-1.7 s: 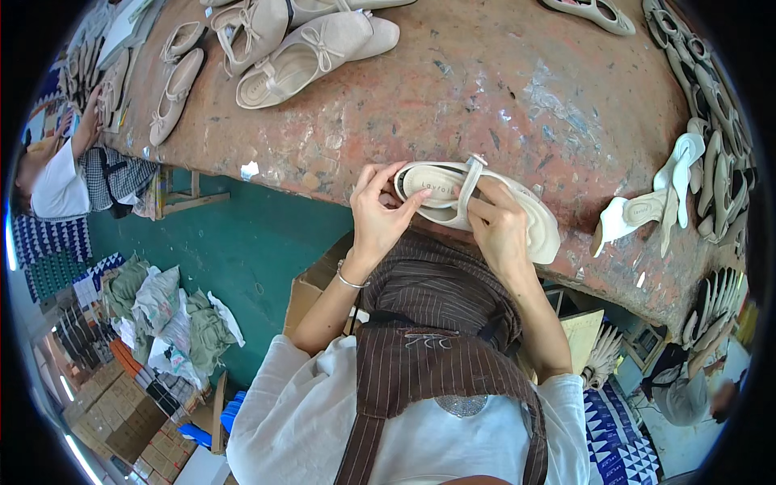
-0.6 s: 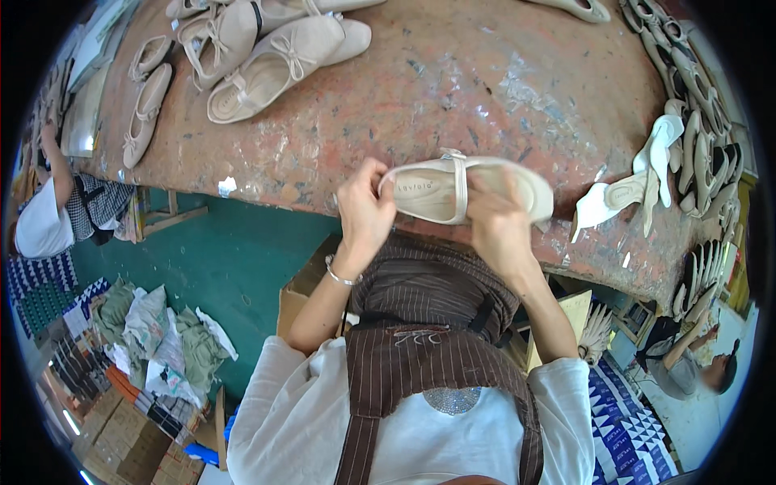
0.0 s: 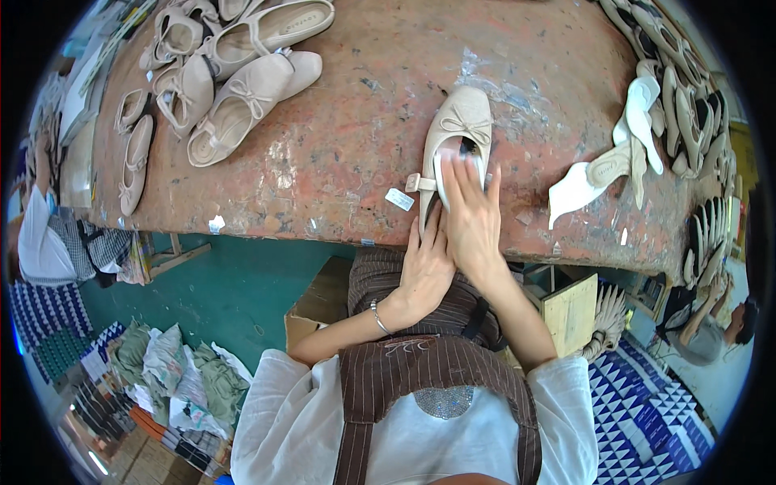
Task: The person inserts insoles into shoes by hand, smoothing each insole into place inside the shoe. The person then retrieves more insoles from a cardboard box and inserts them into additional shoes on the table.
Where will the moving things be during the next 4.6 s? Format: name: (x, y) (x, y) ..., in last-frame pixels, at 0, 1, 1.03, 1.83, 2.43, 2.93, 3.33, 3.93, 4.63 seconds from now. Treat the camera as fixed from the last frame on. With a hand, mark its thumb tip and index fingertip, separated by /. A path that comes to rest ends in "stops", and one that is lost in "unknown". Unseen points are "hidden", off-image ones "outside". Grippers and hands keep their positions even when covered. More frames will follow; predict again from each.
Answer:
beige ballet shoe with bow and strap: (456, 158) (442, 140) (447, 139) hidden hidden hidden hidden hidden hidden
beige ballet shoe with bow and strap: outside outside outside outside (433, 174) (399, 201) (394, 198) (381, 192) (389, 195)
beige insole with white underside: hidden hidden hidden (668, 127) (619, 191) (516, 227) (436, 208) (417, 200) (421, 199)
left hand: (454, 254)/(456, 217) (453, 239)/(453, 216) (451, 238)/(452, 216) (494, 6)/outside (396, 209)/(404, 187) (344, 205)/(317, 184) (350, 206)/(323, 172) (354, 194)/(335, 177) (332, 182)/(331, 181)
right hand: (460, 196)/(452, 163) (436, 158)/(440, 155) (437, 161)/(441, 157) (666, 169)/(679, 154) (639, 230)/(633, 194) (519, 216)/(531, 157) (424, 216)/(410, 205) (378, 203)/(366, 196) (388, 220)/(363, 200)

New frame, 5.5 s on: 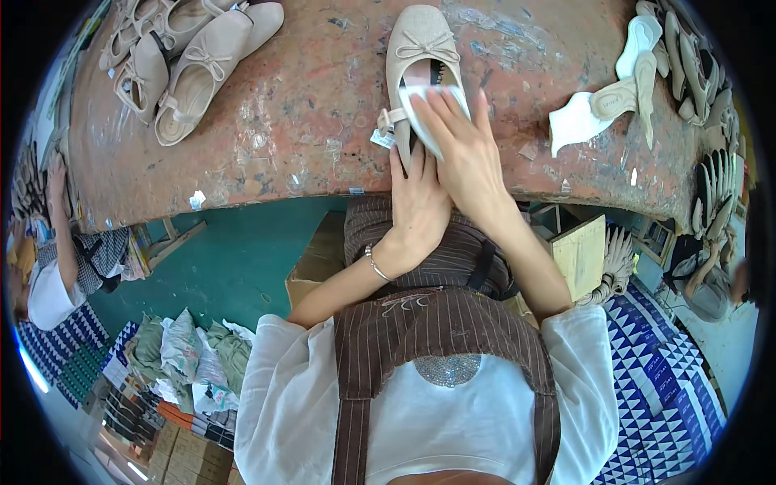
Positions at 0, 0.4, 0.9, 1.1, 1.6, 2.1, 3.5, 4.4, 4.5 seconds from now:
beige ballet shoe with bow and strap: (423, 85) (423, 85) (411, 77) (388, 79) (116, 61) stops
beige ballet shoe with bow and strap: outside outside outside outside outside outside (434, 33) (371, 128) (372, 131)
beige insole with white underside: (645, 97) (645, 97) (645, 97) (645, 97) (638, 92) (654, 104) (511, 133) (409, 138) (403, 136)
left hand: (452, 179)/(447, 138) (450, 180)/(446, 149) (440, 177)/(435, 148) (430, 169)/(426, 142) outside outside (394, 65)/(391, 45) (328, 147)/(301, 126) (330, 144)/(301, 125)
right hand: (441, 142)/(426, 109) (428, 87)/(425, 70) (410, 92)/(414, 82) (410, 98)/(410, 95) (620, 113)/(643, 116) (660, 121)/(650, 89) (530, 105)/(490, 102) (390, 153)/(383, 143) (392, 155)/(384, 147)

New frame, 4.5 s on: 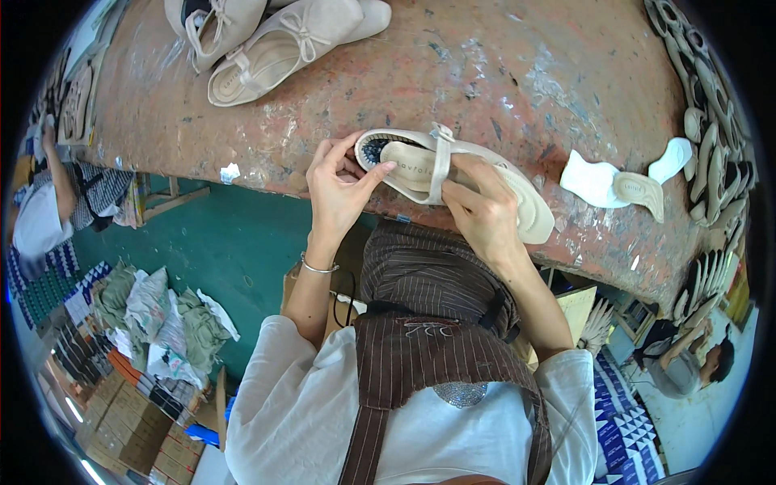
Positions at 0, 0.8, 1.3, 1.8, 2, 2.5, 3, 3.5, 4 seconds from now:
beige ballet shoe with bow and strap: (439, 167) (430, 161) (435, 166) (487, 150) (489, 140) (487, 136) (479, 124) outside hidden
beige insole with white underside: (470, 184) (459, 174) (456, 172) (497, 161) (494, 179) hidden hidden hidden hidden
small stack of white and beige insoles: (630, 187) (630, 187) (630, 187) (630, 187) (630, 187) (630, 187) (630, 187) (633, 195) (613, 179)
left hand: (391, 164)/(366, 134) (390, 146)/(374, 143) (371, 134)/(369, 139) (459, 228)/(445, 226) (477, 241)/(485, 205) (470, 233)/(478, 204) (466, 224)/(472, 202) (342, 63)/(332, 49) (560, 180)/(607, 151)
right hand: (449, 196)/(446, 186) (435, 184)/(433, 176) (441, 196)/(424, 166) (515, 151)/(528, 123) (490, 204)/(487, 182) (498, 149)/(497, 113) (474, 134)/(477, 129) (632, 218)/(651, 181) (622, 195)/(641, 185)

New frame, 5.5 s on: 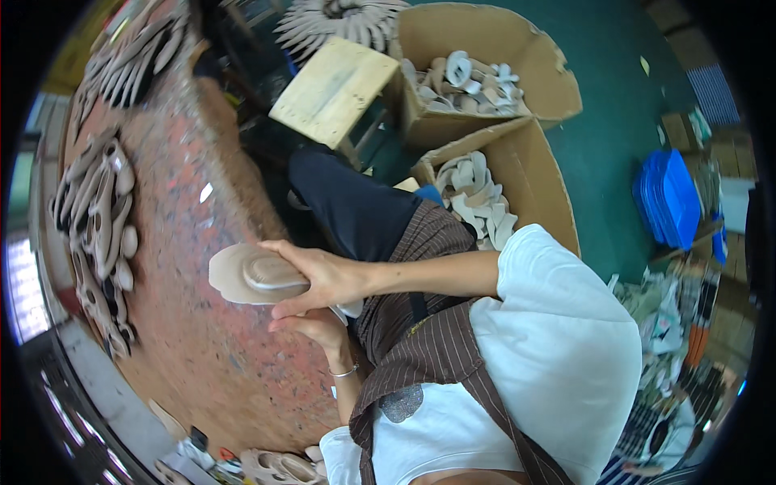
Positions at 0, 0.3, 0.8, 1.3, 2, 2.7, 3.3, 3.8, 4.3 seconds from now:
small stack of white and beige insoles: (261, 274) (389, 158) (509, 231) (518, 258) hidden hidden hidden hidden hidden
pile of beige ballet shoes: (99, 230) (99, 230) (99, 230) (99, 230) (99, 230) (99, 230) (116, 216) (132, 208) (187, 237)
left hand: (262, 329)/(269, 268) (321, 232)/(285, 207) (275, 268)/(226, 265) (276, 269)/(231, 264) (302, 262)/(261, 252) (238, 292)/(228, 285) (67, 245)/(67, 249) (80, 217)/(89, 219) (111, 265)/(117, 265)
right hand: (280, 319)/(260, 246) (388, 199)/(402, 124) (496, 238)/(501, 198) (491, 267)/(484, 240) (361, 134)/(356, 136) (111, 113)/(117, 115) (90, 141)/(100, 147) (85, 156)/(86, 169) (114, 205)/(125, 211)

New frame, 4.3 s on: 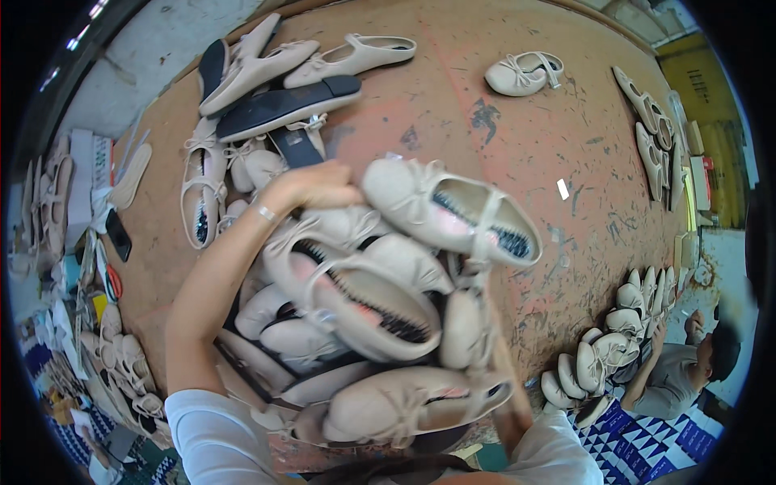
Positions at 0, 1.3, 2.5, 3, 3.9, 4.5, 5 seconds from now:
pile of beige ballet shoes: (364, 303) (263, 329) (263, 329) (263, 329) (263, 329) (208, 362) (236, 423)
left hand: (357, 203)/(357, 187) (211, 116)/(203, 110) (211, 444)/(188, 435) (383, 468)/(383, 457) (317, 480)/(319, 462) (156, 438)/(123, 413) (163, 399)/(133, 367)
right hand: (455, 270)/(435, 264) (298, 133)/(301, 116) (160, 439)/(146, 423) (317, 435)/(292, 432) (390, 422)/(396, 420) outside (375, 480)/(385, 480)

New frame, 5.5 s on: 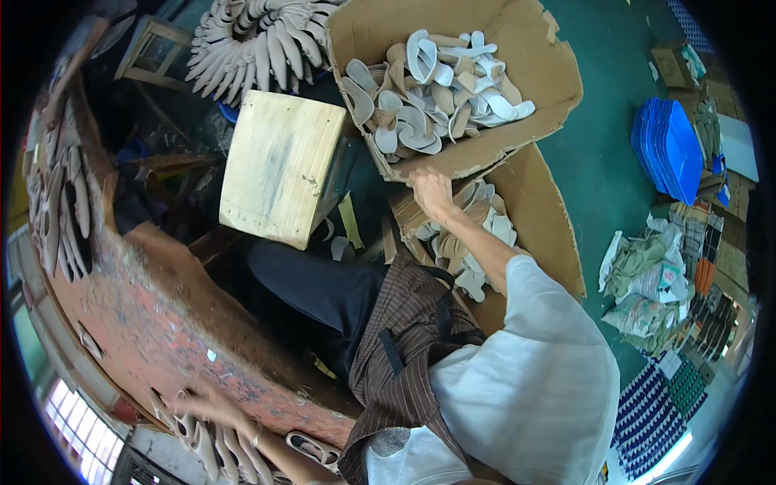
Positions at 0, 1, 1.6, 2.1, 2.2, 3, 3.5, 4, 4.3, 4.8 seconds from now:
large open cardboard box of insoles: (451, 87) (437, 71) (437, 71) (437, 71) (437, 71) (437, 71) (437, 71) (437, 71) (437, 71) hidden
large bunch of white and beige insoles: (443, 87) (445, 105) (447, 117) (457, 121) (457, 120) (450, 95) (460, 83) (517, 28) outside (127, 344)
left hand: (196, 372)/(170, 395) (346, 127)/(327, 105) (342, 126)/(321, 105) (336, 128)/(323, 99) (335, 129)/(322, 99) (342, 126)/(325, 108) (320, 120)/(311, 102) (267, 389)/(244, 400) (357, 419)/(351, 439) (366, 408)/(357, 432)
right hand: (418, 185)/(417, 186) (438, 124)/(430, 132) (452, 124)/(451, 132) (468, 117)/(465, 128) (466, 114)/(465, 123) (459, 91)/(463, 100) (474, 85)/(479, 93) (531, 40)/(523, 36) outside (108, 315)/(115, 310)

